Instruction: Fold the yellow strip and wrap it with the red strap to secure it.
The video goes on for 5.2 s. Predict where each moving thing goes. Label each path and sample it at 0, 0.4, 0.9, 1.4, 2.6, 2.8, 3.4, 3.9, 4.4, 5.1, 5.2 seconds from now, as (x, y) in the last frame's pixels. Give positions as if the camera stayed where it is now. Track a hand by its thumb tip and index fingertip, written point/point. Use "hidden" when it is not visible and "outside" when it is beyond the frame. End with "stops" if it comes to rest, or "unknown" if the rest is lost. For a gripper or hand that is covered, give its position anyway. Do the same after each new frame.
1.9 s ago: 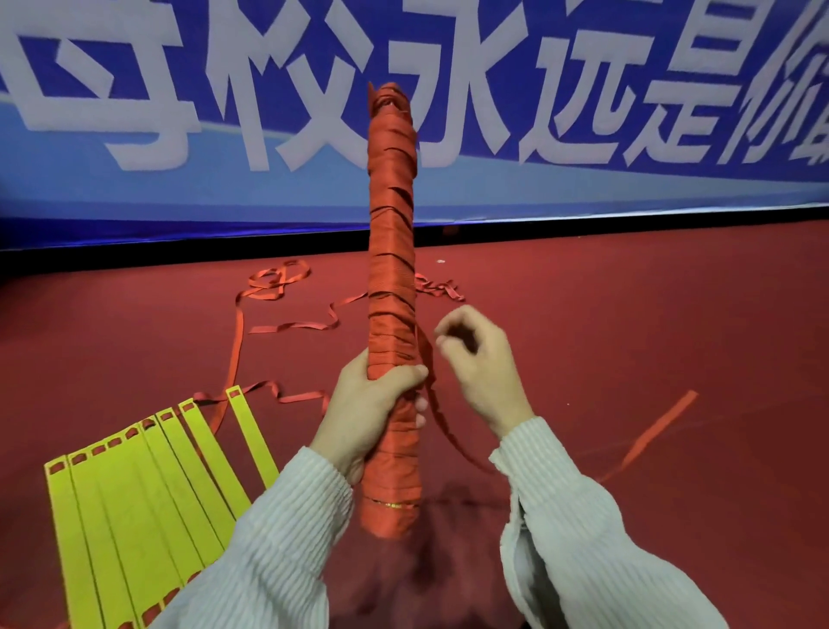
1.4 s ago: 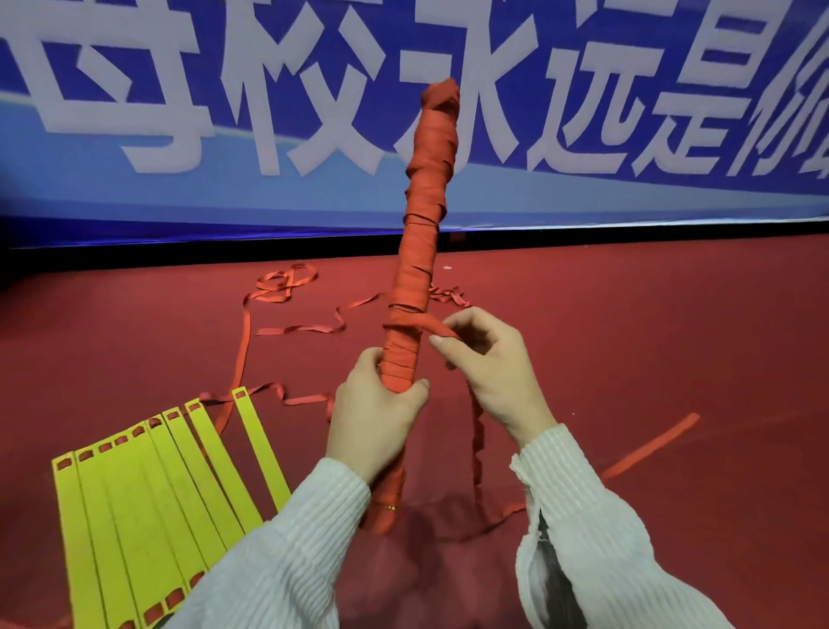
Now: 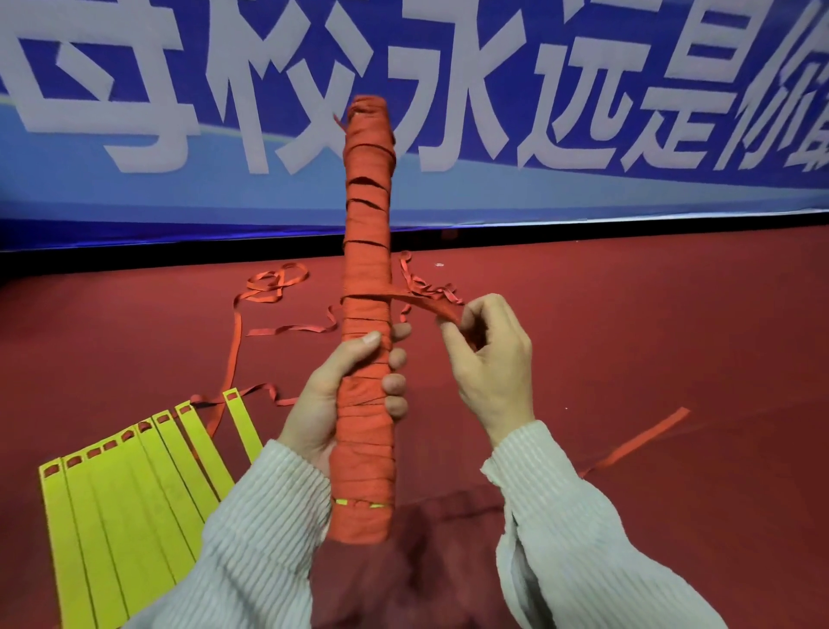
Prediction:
yellow strip bundle wrapped in red strap: (367, 315) (357, 329) (353, 332) (398, 337) (482, 281) (465, 294) (474, 268) (460, 288) (379, 292) (414, 294) (424, 297)
left hand: (391, 344)/(421, 333) (378, 345)/(406, 336) (382, 350)/(403, 341) (427, 378)/(434, 372) (459, 424)/(424, 387) (457, 430)/(453, 408) (466, 428)/(438, 389) (458, 415)/(437, 389) (412, 373)/(393, 366) (425, 386)/(428, 370) (434, 396)/(433, 380)
right hand: (453, 323)/(468, 325) (424, 365)/(410, 359) (466, 373)/(475, 372) (422, 298)/(410, 295) (421, 317)/(443, 321) (421, 312)/(430, 309) (417, 318)/(454, 312) (422, 316)/(440, 300) (446, 331)/(442, 327) (459, 291)/(426, 296) (438, 297)/(416, 302)

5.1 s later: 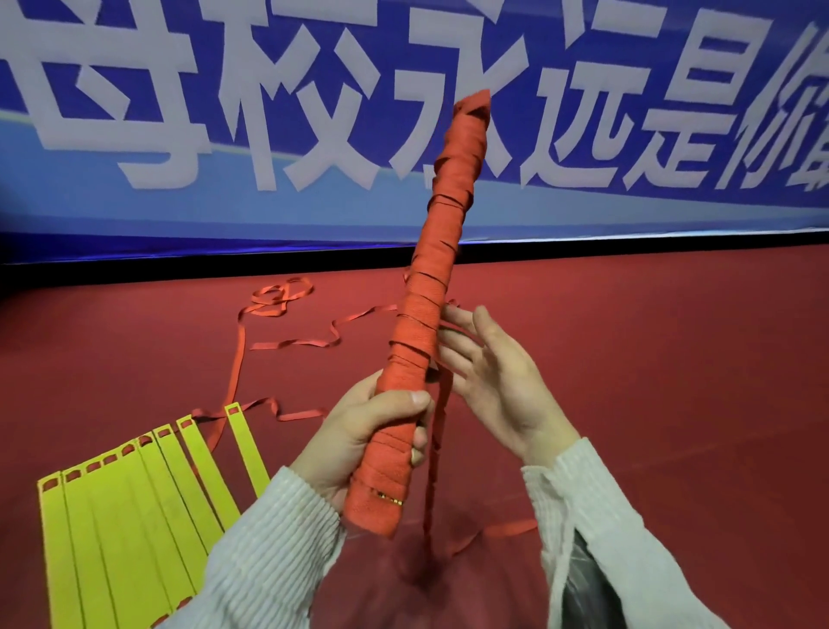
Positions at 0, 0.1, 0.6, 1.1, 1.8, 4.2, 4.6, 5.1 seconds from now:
yellow strip bundle wrapped in red strap: (421, 311) (431, 315) (437, 285) (370, 296) (404, 318) (434, 312) (406, 277) (336, 268)
left hand: (431, 404)/(434, 388) (441, 414)/(439, 398) (440, 409)/(422, 394) (410, 373)/(396, 368) (427, 402)/(419, 389) (411, 394)/(453, 410) (420, 388)/(395, 379) (366, 358)/(355, 359)
right hand: (466, 309)/(432, 313) (445, 315)/(423, 318) (436, 335)/(435, 350) (441, 350)/(478, 364) (408, 343)/(404, 370) (434, 341)/(424, 336) (444, 359)/(436, 338) (566, 285)/(544, 272)

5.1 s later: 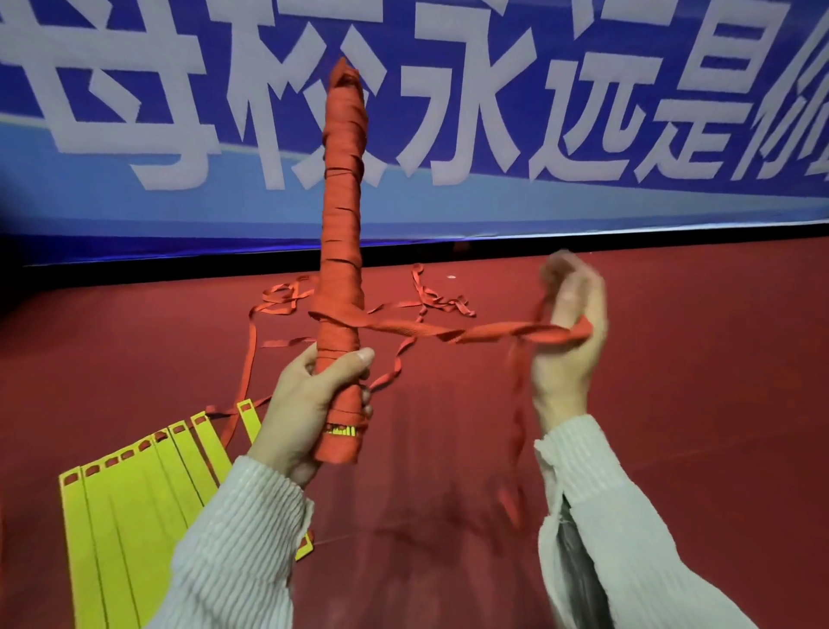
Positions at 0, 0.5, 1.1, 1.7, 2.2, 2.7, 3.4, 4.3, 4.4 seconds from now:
yellow strip bundle wrapped in red strap: (341, 266) (371, 275) (407, 272) (425, 273) (408, 300) (409, 291) (480, 267) (475, 285) (485, 266)
left hand: (372, 355)/(360, 356) (393, 376)/(381, 366) (412, 384)/(381, 358) (434, 408)/(443, 381) (431, 397)/(413, 388) (419, 397)/(438, 378) (461, 423)/(431, 390) (472, 428)/(458, 405) (472, 423)/(440, 372)
right hand: (571, 280)/(549, 267) (475, 434)/(466, 398) (415, 362)/(418, 388) (425, 347)/(426, 331) (432, 346)/(426, 324) (441, 360)/(436, 359) (435, 321)/(449, 319) (424, 334)/(432, 333) (419, 332)/(451, 322)

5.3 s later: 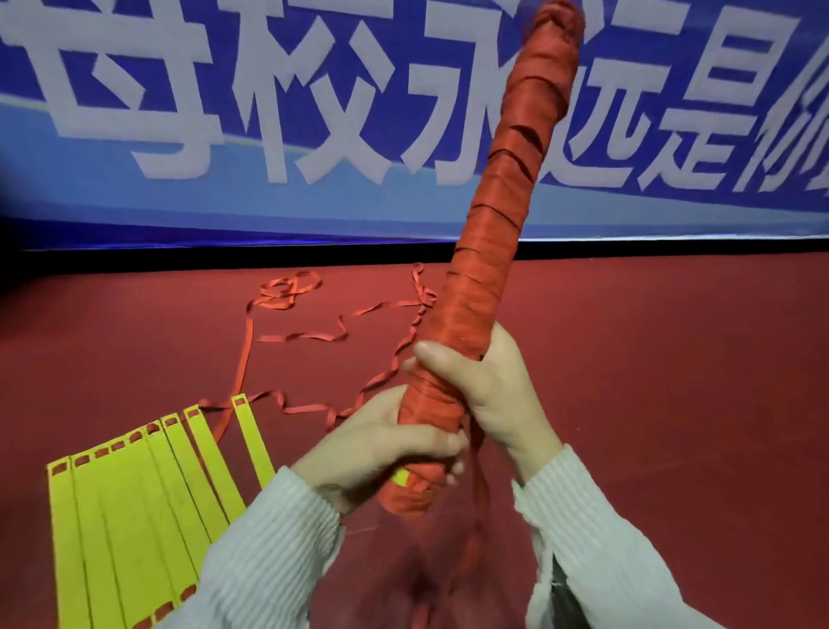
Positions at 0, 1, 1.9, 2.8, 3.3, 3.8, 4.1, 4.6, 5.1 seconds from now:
yellow strip bundle wrapped in red strap: (482, 259) (502, 269) (512, 251) (498, 263) (497, 259) (501, 262) (496, 271) (492, 253) (460, 298)
left hand: (467, 454)/(467, 427) (470, 448)/(462, 421) (480, 439)/(455, 396) (479, 448)/(472, 426) (464, 443)/(448, 418) (474, 445)/(461, 422) (477, 454)/(471, 434) (467, 440)/(446, 417) (453, 440)/(450, 409)
right hand: (418, 352)/(433, 335) (436, 353)/(438, 320) (437, 333)/(451, 327) (429, 342)/(447, 332) (418, 342)/(448, 330) (428, 343)/(440, 333) (433, 344)/(446, 339) (415, 339)/(449, 327) (421, 352)/(437, 334)

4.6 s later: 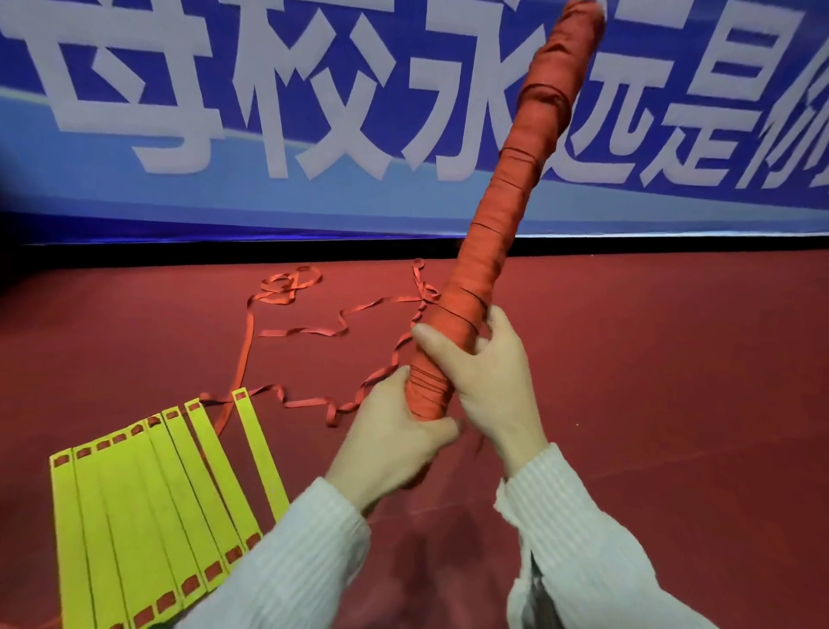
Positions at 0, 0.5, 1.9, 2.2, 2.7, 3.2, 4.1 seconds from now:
yellow strip bundle wrapped in red strap: (487, 246) (456, 292) (394, 232) (413, 233) (424, 246) (430, 263) (431, 270)
left hand: (463, 432)/(443, 410) (448, 431)/(446, 402) (400, 338)/(399, 323) (413, 349)/(412, 319) (436, 359)/(423, 330) (430, 361)/(431, 331) (435, 364)/(436, 332)
right hand: (411, 332)/(446, 320) (417, 345)/(433, 328) (428, 349)/(417, 343) (433, 334)/(429, 309) (445, 335)/(440, 335) (427, 377)/(429, 330) (451, 337)/(445, 322)

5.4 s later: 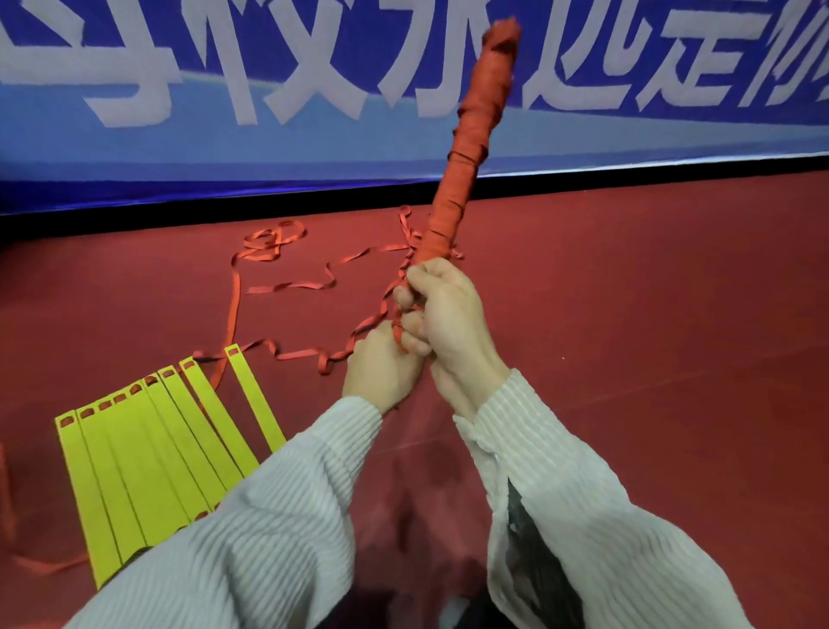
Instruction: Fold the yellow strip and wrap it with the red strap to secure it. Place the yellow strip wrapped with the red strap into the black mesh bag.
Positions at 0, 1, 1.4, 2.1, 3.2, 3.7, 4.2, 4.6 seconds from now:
yellow strip bundle wrapped in red strap: (444, 220) (656, 449) (563, 425) (461, 416) (536, 480) (546, 461) (585, 442) (611, 455)
black mesh bag: hidden outside (617, 483) (550, 430) (566, 428) (577, 423) (544, 414) (552, 419)
left hand: (423, 338)/(413, 345) (584, 529)/(567, 526) (529, 502)/(514, 503) (472, 477)/(465, 505) (493, 510)/(493, 505) (527, 471)/(528, 471) (488, 469)/(487, 461) (483, 486)/(476, 463)
right hand: (408, 277)/(411, 285) outside (660, 442)/(662, 421) (582, 506)/(578, 500) (512, 515)/(519, 504) (524, 494)/(527, 482) (551, 477)/(569, 468) (590, 492)/(610, 479)

